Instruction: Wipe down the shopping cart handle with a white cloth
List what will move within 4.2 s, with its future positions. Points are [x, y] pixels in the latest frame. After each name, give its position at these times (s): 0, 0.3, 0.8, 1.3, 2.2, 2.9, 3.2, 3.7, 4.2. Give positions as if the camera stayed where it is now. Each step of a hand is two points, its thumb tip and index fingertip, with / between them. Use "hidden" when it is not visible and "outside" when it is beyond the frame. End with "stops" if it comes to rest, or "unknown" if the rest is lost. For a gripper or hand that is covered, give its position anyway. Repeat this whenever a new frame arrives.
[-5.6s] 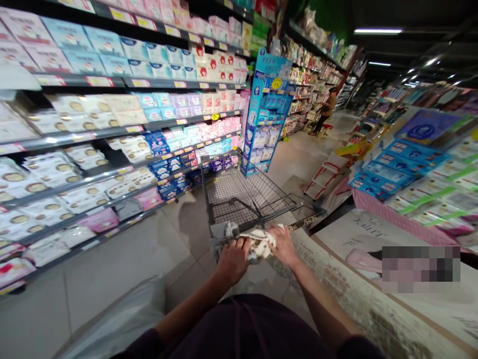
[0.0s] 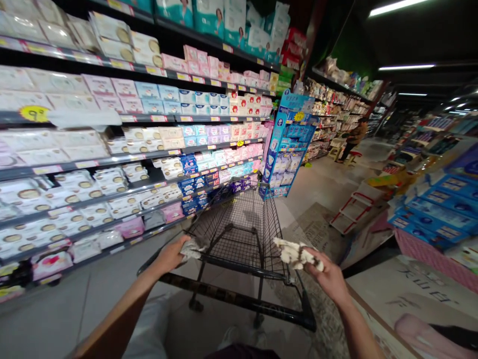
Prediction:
metal shopping cart: [239, 239] [239, 240] [241, 235] [236, 235] [239, 235] [244, 233] [245, 234] [245, 232] [248, 223]
white patterned cloth: [297, 255] [303, 291] [296, 263] [280, 283] [266, 293] [268, 293] [303, 257] [303, 264] [265, 269]
grey cloth: [192, 249] [195, 257] [207, 255] [254, 293] [249, 288] [247, 291] [265, 294] [257, 290] [208, 260]
left hand: [182, 257]/[192, 249] [182, 272]/[183, 272] [199, 268]/[199, 266] [241, 306]/[250, 284] [237, 301]/[244, 287] [227, 290]/[234, 285] [245, 285]/[248, 288] [238, 279]/[239, 282] [201, 255]/[205, 251]
right hand: [307, 265]/[302, 252] [301, 293]/[296, 284] [295, 262]/[293, 264] [264, 306]/[262, 280] [276, 299]/[267, 290] [277, 299]/[268, 290] [305, 268]/[300, 261] [303, 268]/[303, 263] [265, 277]/[264, 272]

